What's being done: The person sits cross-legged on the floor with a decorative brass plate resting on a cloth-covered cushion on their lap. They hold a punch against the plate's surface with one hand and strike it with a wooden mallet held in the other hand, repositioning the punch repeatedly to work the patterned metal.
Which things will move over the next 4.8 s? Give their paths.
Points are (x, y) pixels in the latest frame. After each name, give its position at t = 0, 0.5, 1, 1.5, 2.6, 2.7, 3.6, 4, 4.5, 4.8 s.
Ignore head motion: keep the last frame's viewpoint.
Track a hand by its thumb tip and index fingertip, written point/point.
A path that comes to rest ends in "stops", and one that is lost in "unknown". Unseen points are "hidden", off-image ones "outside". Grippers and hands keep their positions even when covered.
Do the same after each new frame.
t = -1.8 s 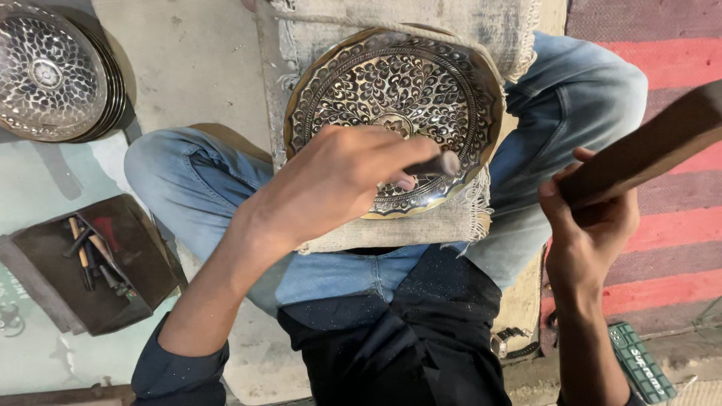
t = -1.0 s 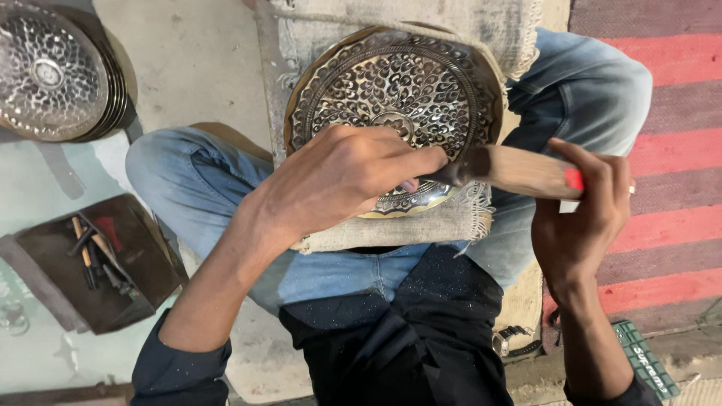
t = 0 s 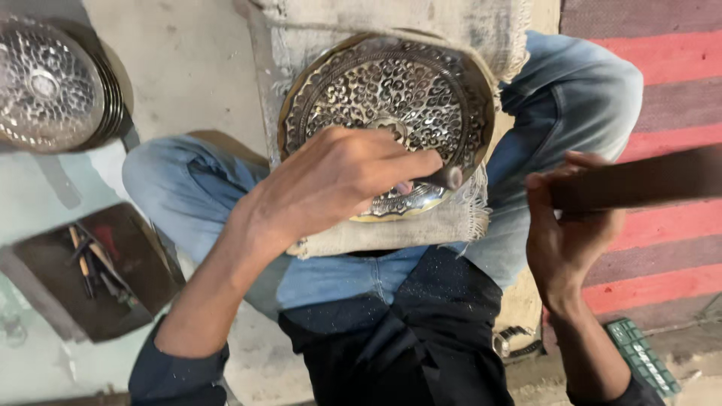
wooden mallet stick with red tape: (637, 183) (631, 167) (649, 204) (641, 156) (608, 168) (584, 168) (552, 173) (633, 172) (540, 177) (533, 175)
left hand: (399, 170)/(438, 163) (402, 166)/(441, 156) (395, 166)/(438, 157) (392, 163)/(441, 154) (407, 164)/(444, 157) (403, 164)/(441, 155) (394, 164)/(444, 154) (402, 162)/(447, 156) (409, 159)/(452, 154) (397, 161)/(443, 155)
right hand: (534, 180)/(572, 155) (536, 178)/(576, 156) (546, 178)/(598, 160) (542, 180)/(587, 150) (556, 175)/(605, 157) (557, 171)/(599, 157) (541, 170)/(557, 157) (529, 177)/(559, 158) (530, 172)/(554, 154) (528, 177)/(546, 157)

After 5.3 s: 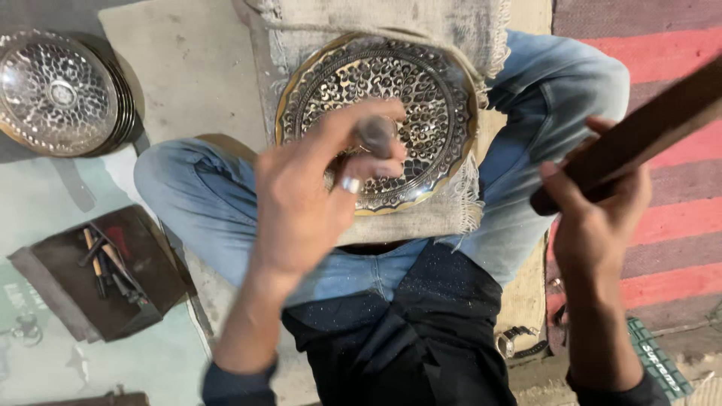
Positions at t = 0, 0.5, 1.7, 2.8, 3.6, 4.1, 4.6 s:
metal punch: (373, 138) (367, 162) (370, 161) (365, 158) (309, 167) (323, 143) (345, 168)
wooden mallet stick with red tape: (634, 138) (593, 92) (465, 103) (556, 31) (683, 81) (686, 88) (581, 5)
left hand: (381, 140)/(393, 109) (362, 173)/(370, 150) (361, 175)/(367, 145) (363, 163)/(366, 144) (331, 159)/(315, 143) (360, 150)/(329, 134) (364, 163)/(352, 153)
right hand: (544, 167)/(588, 126) (609, 102)/(637, 59) (542, 82)/(536, 57) (550, 93)/(584, 56) (608, 128)/(645, 77) (615, 137)/(655, 75) (620, 54)/(632, 9)

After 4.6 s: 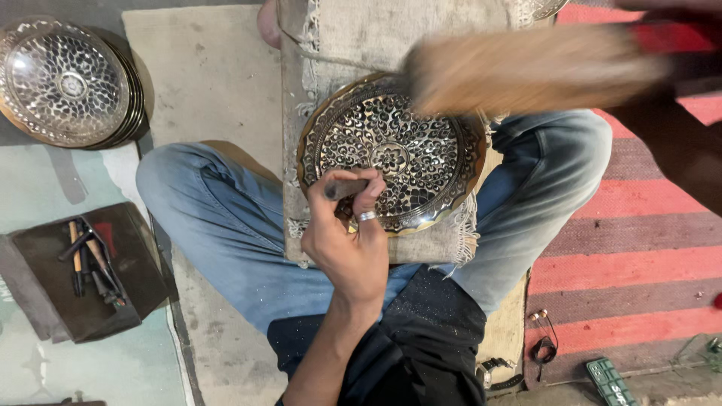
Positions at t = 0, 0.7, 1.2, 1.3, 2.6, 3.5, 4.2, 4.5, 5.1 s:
metal punch: (350, 187) (353, 192) (355, 195) (361, 193) (355, 192) (359, 186) (291, 208) (369, 186) (311, 198)
wooden mallet stick with red tape: (575, 65) (422, 128) (435, 106) (436, 106) (411, 119) (410, 104) (678, 87) (632, 226) (620, 235)
left hand: (368, 185)/(358, 175) (370, 190)/(361, 182) (366, 193)/(363, 176) (366, 192)/(365, 175) (363, 200)/(366, 186) (362, 208)/(364, 173) (325, 195)/(302, 184) (379, 204)/(381, 170) (334, 203)/(318, 182)
right hand: (607, 112)/(618, 75) (496, 95)/(432, 41) (520, 52)/(478, 7) (528, 50)/(476, 12) (524, 80)/(470, 37) (522, 89)/(471, 47) (617, 130)/(645, 69) (566, 224)/(592, 209) (536, 243)/(558, 226)

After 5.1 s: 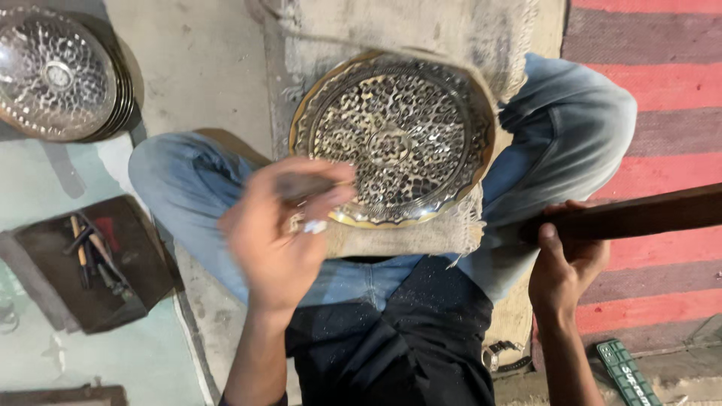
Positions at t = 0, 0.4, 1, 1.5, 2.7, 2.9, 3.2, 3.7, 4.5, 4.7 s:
metal punch: (307, 188) (227, 224) (201, 279) (326, 210) (351, 190) (351, 191) (350, 195) (353, 196) (350, 193) (331, 200)
wooden mallet stick with red tape: (637, 217) (633, 224) (614, 243) (618, 217) (461, 122) (467, 118) (454, 140) (456, 145) (455, 138) (488, 61)
left hand: (332, 193)/(313, 171) (266, 218)/(212, 212) (146, 265)/(204, 250) (351, 202)/(320, 167) (353, 210)/(351, 184) (354, 210)/(353, 183) (353, 209)/(353, 194) (355, 209)/(355, 187) (351, 214)/(354, 182) (352, 201)/(340, 189)
right hand: (546, 226)/(571, 208) (540, 237)/(564, 216) (540, 251)/(560, 235) (539, 236)/(561, 217) (562, 127)/(533, 60) (570, 116)/(534, 60) (568, 104)/(534, 76) (571, 112)/(523, 72) (573, 106)/(538, 74) (587, 90)/(558, 54)

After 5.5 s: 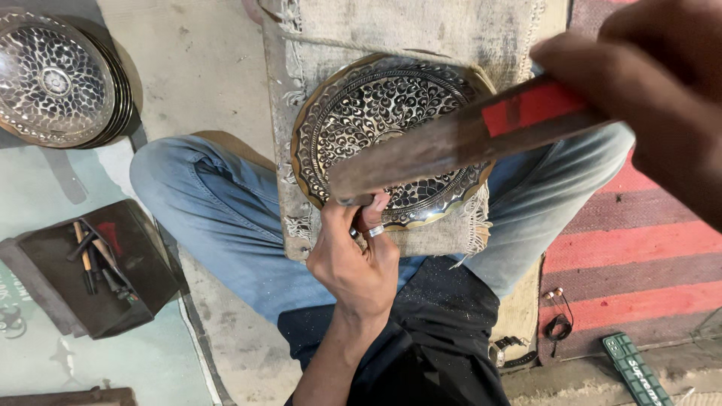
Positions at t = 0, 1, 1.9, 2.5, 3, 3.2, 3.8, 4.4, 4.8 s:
metal punch: (355, 200) (357, 200) (349, 195) (350, 197) (342, 210) (357, 198) (366, 196) stops
wooden mallet stick with red tape: (474, 133) (456, 143) (476, 71) (458, 113) (495, 54) (500, 99) (478, 116) (478, 132) (482, 132)
left hand: (370, 203)/(358, 188) (373, 207)/(360, 186) (365, 204)/(354, 186) (365, 196)/(351, 186) (371, 206)/(353, 199) (379, 201)/(365, 192) (379, 199)/(373, 189) stops
right hand: (577, 87)/(547, 56) (588, 119)/(546, 63) (594, 91)/(582, 50) (596, 71)/(564, 49) (591, 70)/(565, 43) (584, 71)/(561, 42) (576, 82)/(561, 46) (565, 102)/(556, 62) (578, 111)/(558, 77)

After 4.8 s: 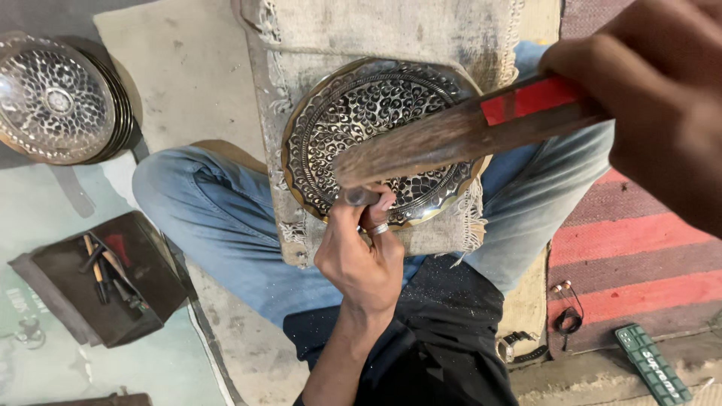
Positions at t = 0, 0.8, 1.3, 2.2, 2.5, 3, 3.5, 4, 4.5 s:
metal punch: (361, 196) (362, 202) (363, 201) (358, 199) (364, 193) (380, 196) (379, 192) (377, 189) (379, 195)
wooden mallet stick with red tape: (474, 129) (465, 144) (457, 152) (475, 124) (513, 84) (510, 127) (517, 120) (507, 121) (499, 140)
left hand: (376, 202)/(370, 191) (373, 210)/(364, 182) (372, 212)/(365, 183) (371, 202)/(365, 192) (381, 202)/(369, 185) (383, 202)/(386, 190) (383, 205)/(385, 184) stops
right hand: (570, 103)/(547, 70) (596, 105)/(553, 68) (587, 105)/(551, 85) (614, 85)/(588, 56) (616, 90)/(592, 57) (614, 97)/(581, 66) (620, 105)/(584, 70) (614, 104)/(583, 78) (611, 106)/(587, 83)

